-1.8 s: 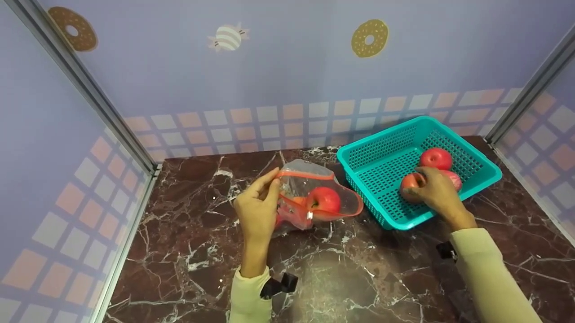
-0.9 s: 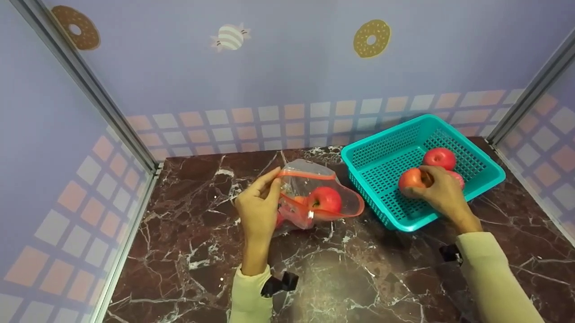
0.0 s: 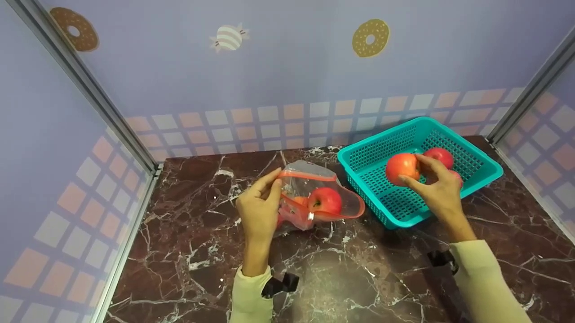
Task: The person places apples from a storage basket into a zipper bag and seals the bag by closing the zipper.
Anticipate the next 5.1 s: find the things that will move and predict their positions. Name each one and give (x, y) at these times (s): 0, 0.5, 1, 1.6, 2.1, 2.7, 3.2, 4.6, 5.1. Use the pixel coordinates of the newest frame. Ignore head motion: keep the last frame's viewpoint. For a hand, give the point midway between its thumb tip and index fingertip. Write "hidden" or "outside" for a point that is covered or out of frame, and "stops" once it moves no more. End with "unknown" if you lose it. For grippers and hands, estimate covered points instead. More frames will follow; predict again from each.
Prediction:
clear zipper bag with red seal: (311, 196) (311, 196) (303, 196) (302, 199) (300, 196) (304, 196) (297, 197) (307, 201) (308, 201)
orange-red apple: (402, 170) (370, 181) (341, 193) (307, 188) (285, 202) (283, 204) (278, 208) (284, 214) (284, 214)
red apple: (324, 203) (324, 203) (324, 203) (324, 203) (324, 203) (319, 199) (314, 197) (320, 202) (320, 202)
left hand: (277, 171) (278, 170) (278, 170) (280, 170) (270, 168) (265, 168) (258, 165) (270, 168) (271, 169)
right hand: (404, 164) (378, 177) (346, 187) (311, 187) (319, 185) (342, 184) (333, 179) (366, 169) (401, 161)

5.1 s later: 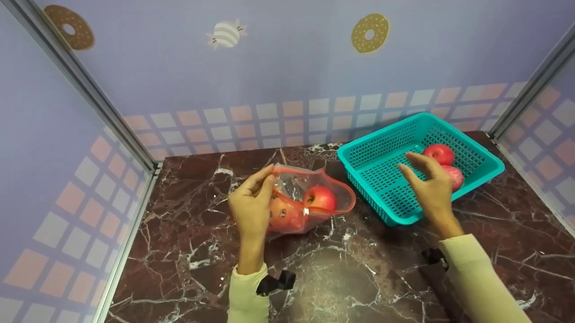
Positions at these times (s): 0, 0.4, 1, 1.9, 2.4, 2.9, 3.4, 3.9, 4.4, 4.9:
pink streaked apple: (453, 178) (449, 177) (446, 176) (449, 181) (446, 171) (446, 166) (444, 163) (433, 161) (394, 162) (357, 176)
teal plastic basket: (420, 167) (420, 167) (424, 165) (436, 168) (431, 166) (427, 166) stops
right hand: (401, 158) (417, 157) (443, 157) (444, 176) (444, 165) (446, 160) (443, 157) (432, 155) (398, 158) (364, 171)

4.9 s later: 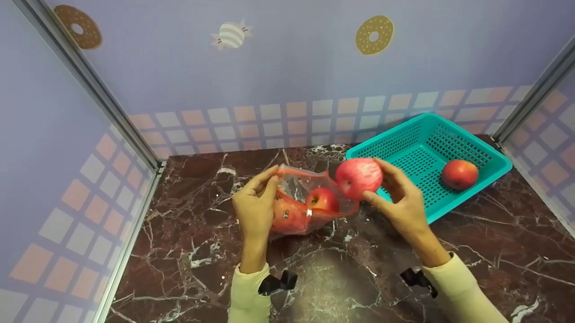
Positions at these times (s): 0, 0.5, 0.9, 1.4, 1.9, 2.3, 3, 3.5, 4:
pink streaked apple: (359, 178) (332, 187) (319, 188) (304, 197) (306, 201) (310, 215) (322, 230) (320, 226) (302, 215)
left hand: (274, 168) (275, 168) (275, 168) (273, 167) (278, 171) (298, 197) (318, 220) (303, 220) (278, 195)
right hand: (366, 173) (336, 183) (320, 186) (326, 173) (322, 170) (326, 160) (327, 156) (330, 155) (338, 151)

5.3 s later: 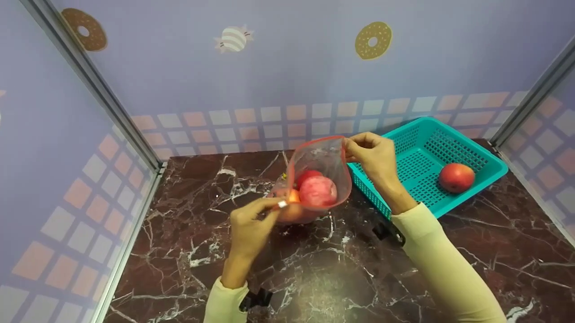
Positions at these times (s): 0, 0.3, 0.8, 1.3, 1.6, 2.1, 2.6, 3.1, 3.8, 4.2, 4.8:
clear zipper bag with red seal: (312, 182) (300, 184) (308, 183) (302, 181) (305, 183) (305, 182) (306, 185) (311, 185) stops
orange-red apple: (288, 204) (275, 197) (282, 198) (279, 194) (281, 195) (281, 194) (283, 199) (287, 206) stops
pink streaked apple: (317, 192) (306, 182) (315, 192) (312, 176) (306, 176) (307, 176) (307, 179) stops
red apple: (308, 179) (307, 202) (307, 211) (304, 204) (306, 206) (306, 205) (307, 207) (311, 204) (320, 186) stops
left hand: (279, 200) (257, 179) (271, 174) (259, 171) (263, 172) (262, 170) (268, 174) (286, 178) (277, 167) stops
right hand: (340, 139) (351, 140) (351, 149) (352, 143) (351, 147) (359, 147) (346, 147) (344, 145) (343, 147) (386, 144) (421, 150)

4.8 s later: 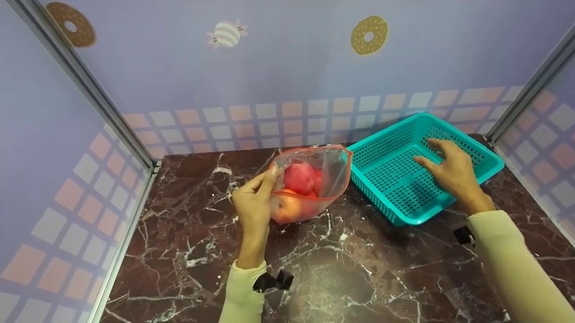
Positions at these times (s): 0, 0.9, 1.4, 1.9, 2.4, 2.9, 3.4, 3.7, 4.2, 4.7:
red apple: (450, 173) (447, 173) (447, 172) (443, 167) (435, 155) (404, 148) (358, 163) (337, 167) (317, 180) (312, 187)
right hand: (418, 146) (439, 154) (441, 163) (439, 161) (434, 149) (408, 145) (365, 159) (343, 164) (320, 179) (350, 159)

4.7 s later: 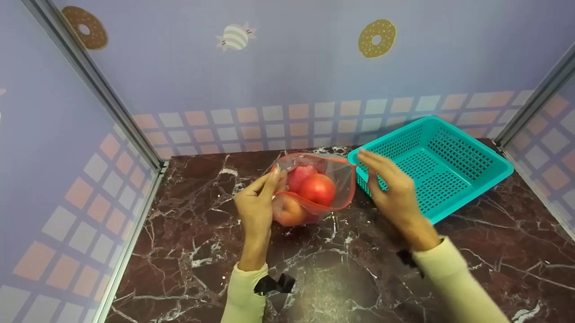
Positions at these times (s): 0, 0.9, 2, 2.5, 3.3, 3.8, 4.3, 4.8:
orange-red apple: (288, 211) (289, 207) (280, 188) (293, 199) (294, 200) (294, 203) stops
red apple: (317, 191) (327, 199) (320, 185) (331, 189) (328, 197) (330, 198) stops
red apple: hidden (325, 181) (302, 198) hidden hidden hidden hidden hidden
left hand: (276, 168) (280, 163) (256, 154) (259, 174) (271, 177) (276, 181) (270, 180) (276, 187)
right hand: (356, 162) (347, 179) (352, 153) (360, 154) (295, 169) (283, 180) (300, 179) (307, 183)

